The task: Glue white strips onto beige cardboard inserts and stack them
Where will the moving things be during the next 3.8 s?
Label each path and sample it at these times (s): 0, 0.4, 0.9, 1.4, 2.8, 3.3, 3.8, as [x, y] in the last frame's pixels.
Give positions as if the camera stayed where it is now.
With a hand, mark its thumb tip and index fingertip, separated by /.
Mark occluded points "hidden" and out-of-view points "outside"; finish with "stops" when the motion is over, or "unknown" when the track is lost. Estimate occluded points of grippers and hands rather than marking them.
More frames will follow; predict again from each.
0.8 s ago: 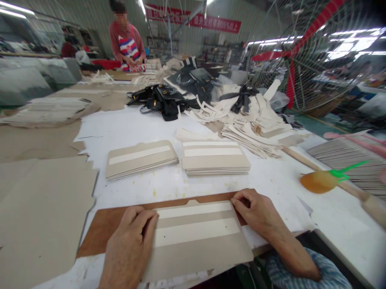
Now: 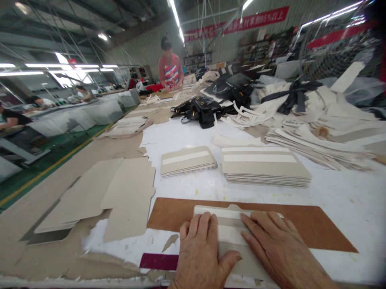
beige cardboard insert: [236, 241] [236, 241] [241, 240] [262, 221] [260, 163] stops
beige cardboard insert: [187, 158] [187, 158] [187, 158] [187, 158] [187, 159] [187, 159] [182, 166]
white strip: [232, 214] [232, 214] [235, 212] [252, 187] [256, 151] stops
left hand: [239, 255]/[215, 218] [235, 251]/[217, 218] [199, 249]/[195, 219] [202, 210]/[196, 183] [181, 164]/[179, 153] [183, 163]/[181, 148] [178, 158]/[174, 153]
right hand: [247, 231]/[240, 217] [277, 233]/[261, 221] [286, 252]/[283, 227] [318, 210]/[311, 190] unknown

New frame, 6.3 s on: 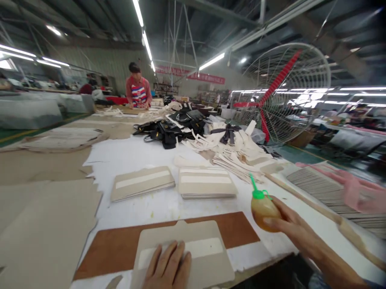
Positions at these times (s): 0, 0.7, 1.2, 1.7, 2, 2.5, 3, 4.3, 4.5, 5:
beige cardboard insert: [182, 254] [184, 263] stops
glue bottle with green nozzle: [265, 212] [205, 224] [183, 226] [177, 224] [175, 224] [174, 221] [173, 219] [184, 215] [189, 214] [201, 212]
left hand: [178, 271]/[187, 256] outside/[195, 259] outside/[194, 262] outside/[194, 261] outside/[194, 260] outside/[195, 260] outside/[195, 260] outside/[195, 259] outside/[196, 260] outside/[195, 260]
right hand: [263, 214]/[257, 199] [197, 227]/[203, 213] [176, 233]/[180, 217] [171, 230]/[172, 221] [170, 230]/[170, 221] [167, 227]/[170, 219] [168, 226]/[168, 216] [179, 222]/[180, 212] [184, 221]/[186, 213] [195, 217]/[197, 210]

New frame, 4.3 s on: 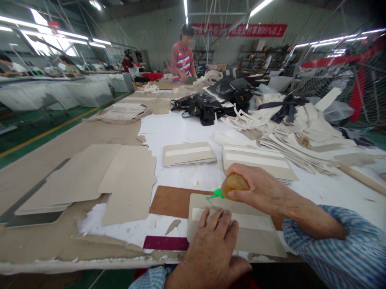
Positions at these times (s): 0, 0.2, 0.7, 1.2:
glue bottle with green nozzle: [234, 186] [240, 186] [253, 187] [269, 190]
left hand: [258, 270]/[239, 224] [258, 269]/[240, 225] [254, 264]/[239, 225] [251, 264]/[237, 225]
right hand: [229, 191]/[229, 183] [234, 191]/[236, 185] [247, 190]/[248, 185] [262, 192]/[263, 187]

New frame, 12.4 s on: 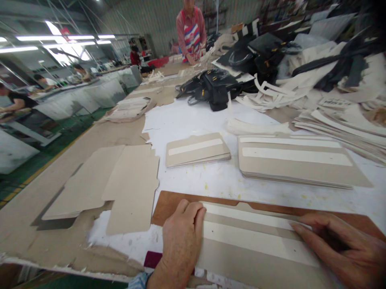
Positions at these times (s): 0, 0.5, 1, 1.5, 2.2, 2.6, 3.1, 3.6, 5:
beige cardboard insert: [250, 243] [250, 243] [250, 243] [250, 243] [250, 243] [250, 243] [251, 244] [299, 212] [286, 149]
white strip: [249, 217] [246, 213] [241, 211] [246, 212] [245, 213] [245, 213] [245, 213] [287, 176] [282, 135]
left hand: [198, 209]/[203, 210] [200, 206]/[201, 208] [198, 208]/[197, 207] [198, 207]/[197, 203] [233, 237]/[229, 214] [231, 233]/[221, 214] [194, 238]/[192, 214] [227, 221]/[213, 182] [250, 150]/[232, 146]
right hand: [299, 226]/[299, 226] [294, 221]/[297, 225] [294, 219]/[299, 227] [316, 217]/[308, 223] [266, 231]/[258, 221] [293, 231]/[283, 222] [304, 255]/[305, 228] [380, 213]/[375, 190] [356, 142]/[336, 139]

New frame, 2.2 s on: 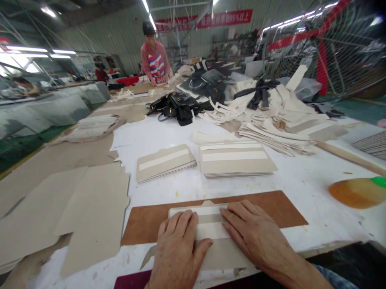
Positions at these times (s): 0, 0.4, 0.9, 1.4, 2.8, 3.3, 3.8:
beige cardboard insert: [211, 233] [211, 233] [214, 235] [236, 197] [233, 153] [237, 154] [233, 155]
white strip: [206, 210] [206, 210] [208, 210] [227, 172] [230, 143] stops
left hand: [203, 236]/[197, 215] [198, 231]/[190, 217] [168, 249]/[165, 224] [189, 219]/[178, 188] [208, 157]/[197, 156] [167, 168]/[165, 164] [166, 172]/[162, 170]
right hand: [226, 222]/[220, 215] [243, 215]/[238, 211] [251, 232]/[249, 210] [276, 187]/[276, 173] [268, 144]/[261, 142] [269, 150]/[265, 147] [263, 155]/[259, 153]

